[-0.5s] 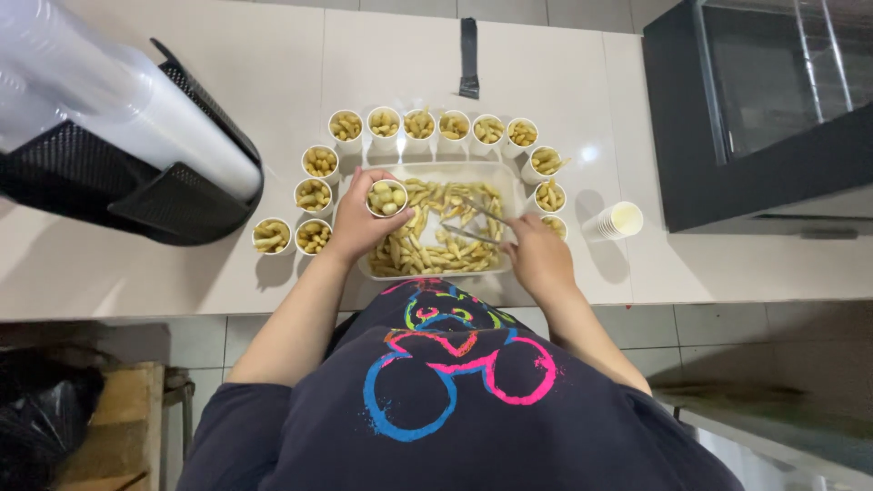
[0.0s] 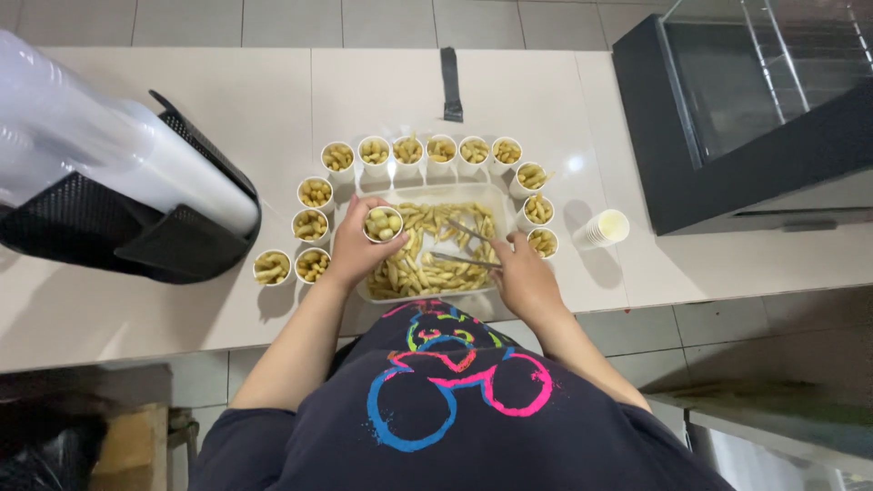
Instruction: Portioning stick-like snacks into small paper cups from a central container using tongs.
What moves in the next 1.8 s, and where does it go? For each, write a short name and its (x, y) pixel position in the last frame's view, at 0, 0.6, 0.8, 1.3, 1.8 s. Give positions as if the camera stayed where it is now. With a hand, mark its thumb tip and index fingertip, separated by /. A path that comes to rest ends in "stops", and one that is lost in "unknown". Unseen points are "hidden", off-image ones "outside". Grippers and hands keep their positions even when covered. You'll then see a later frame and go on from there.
white paper cup filled with snacks: (383, 224) (391, 227) (390, 227) (418, 253) (421, 261)
metal tongs: (476, 250) (476, 250) (473, 245) (517, 255) (517, 255)
left hand: (406, 236)/(386, 213) (411, 239)/(393, 213) (412, 239)/(395, 211) (441, 265)/(425, 231) (440, 278)/(420, 234)
right hand: (493, 274)/(495, 241) (492, 279)/(497, 239) (482, 263)/(492, 227) (416, 281)/(438, 220) (411, 290)/(424, 232)

